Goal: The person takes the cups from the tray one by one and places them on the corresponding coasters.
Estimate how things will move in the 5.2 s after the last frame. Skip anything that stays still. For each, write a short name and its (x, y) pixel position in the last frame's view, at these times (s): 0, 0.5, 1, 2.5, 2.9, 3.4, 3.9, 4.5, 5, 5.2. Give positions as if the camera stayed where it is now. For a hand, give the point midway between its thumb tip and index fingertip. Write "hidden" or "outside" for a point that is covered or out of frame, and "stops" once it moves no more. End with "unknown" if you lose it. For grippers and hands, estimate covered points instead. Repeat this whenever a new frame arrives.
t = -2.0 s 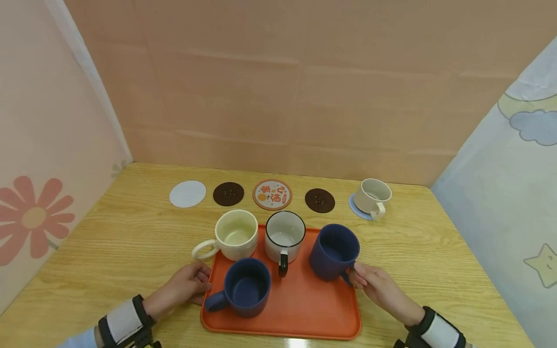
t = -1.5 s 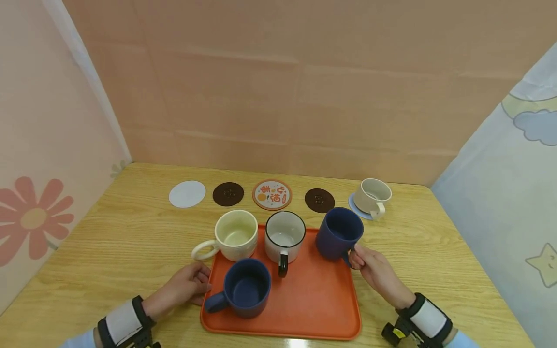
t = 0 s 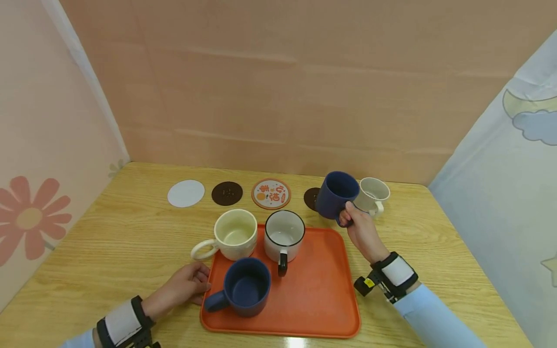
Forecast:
tall dark blue mug: (337, 195) (335, 187) (329, 183) (324, 186) stops
right hand: (355, 211) (351, 202) (342, 196) (327, 202) (328, 212) (314, 245) (302, 262) (289, 266) (284, 267) (279, 267)

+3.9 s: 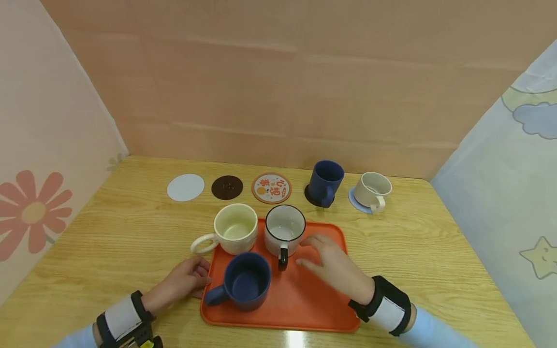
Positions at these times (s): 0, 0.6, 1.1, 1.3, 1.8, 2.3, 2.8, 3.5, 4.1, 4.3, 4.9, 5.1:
white mug with black rim: (285, 230) (285, 230) (285, 230) (285, 230) (284, 230) (286, 228) (280, 224) (286, 193) (282, 182) (281, 177) (277, 172) (275, 172)
right hand: (303, 258) (289, 261) (284, 263) (279, 262) (276, 261) (282, 257) (283, 252) (288, 219) (285, 202) (283, 195) (277, 185) (275, 185)

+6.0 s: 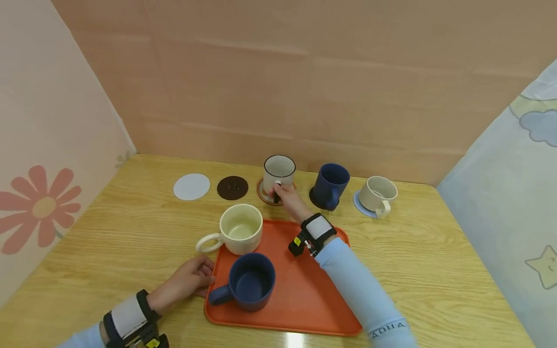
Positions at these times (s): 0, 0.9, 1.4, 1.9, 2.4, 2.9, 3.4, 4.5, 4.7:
left hand: (218, 278) (217, 278) (217, 279) (217, 279) (218, 279) (216, 280) (206, 280) (213, 237) (217, 242)
right hand: (276, 189) (304, 217) (317, 226) (341, 234) (352, 244) (353, 262) stops

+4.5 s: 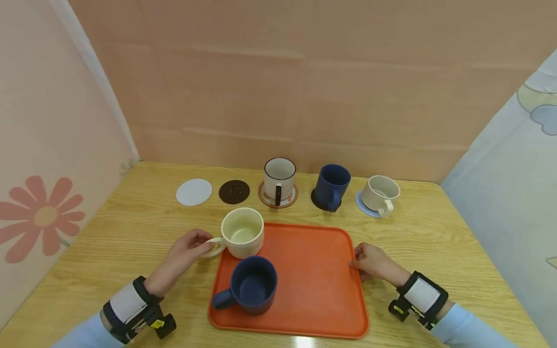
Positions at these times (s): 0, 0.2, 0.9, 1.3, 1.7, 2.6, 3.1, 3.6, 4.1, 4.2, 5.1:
cream mug with loop handle: (243, 232) (242, 232) (242, 232) (243, 232) (244, 228) (237, 203) (231, 195) (231, 186) (230, 178) stops
left hand: (215, 241) (218, 246) (223, 249) (222, 250) (227, 251) (226, 233) (222, 224) (225, 211) (224, 200) (224, 199) (225, 195)

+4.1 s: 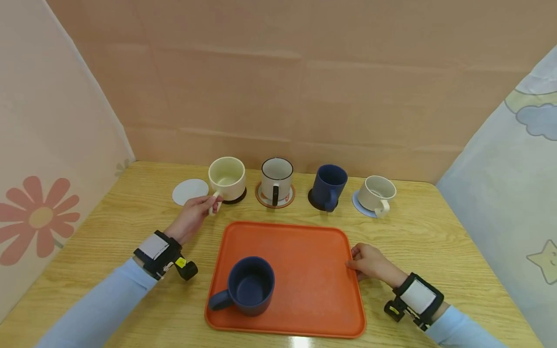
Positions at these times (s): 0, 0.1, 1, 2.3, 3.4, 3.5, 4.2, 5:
left hand: (221, 200) (221, 199) (222, 195) (218, 220) (218, 272) (218, 275) (220, 305) (223, 311)

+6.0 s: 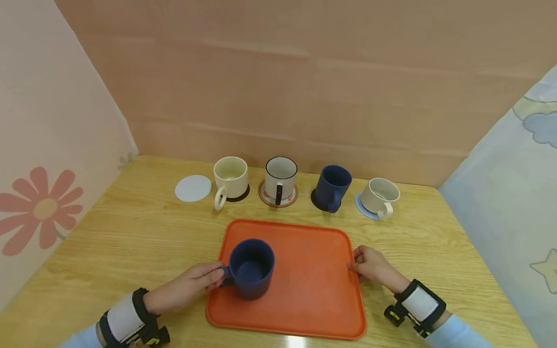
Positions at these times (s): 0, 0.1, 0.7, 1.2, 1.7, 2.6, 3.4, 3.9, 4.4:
wide dark blue mug: (252, 269) (249, 264) (234, 238) (216, 228) (201, 222) (185, 202) (184, 186) (183, 178) (185, 175)
left hand: (225, 282) (223, 277) (206, 258) (191, 250) (176, 243) (167, 219) (170, 200) (171, 190) (174, 184)

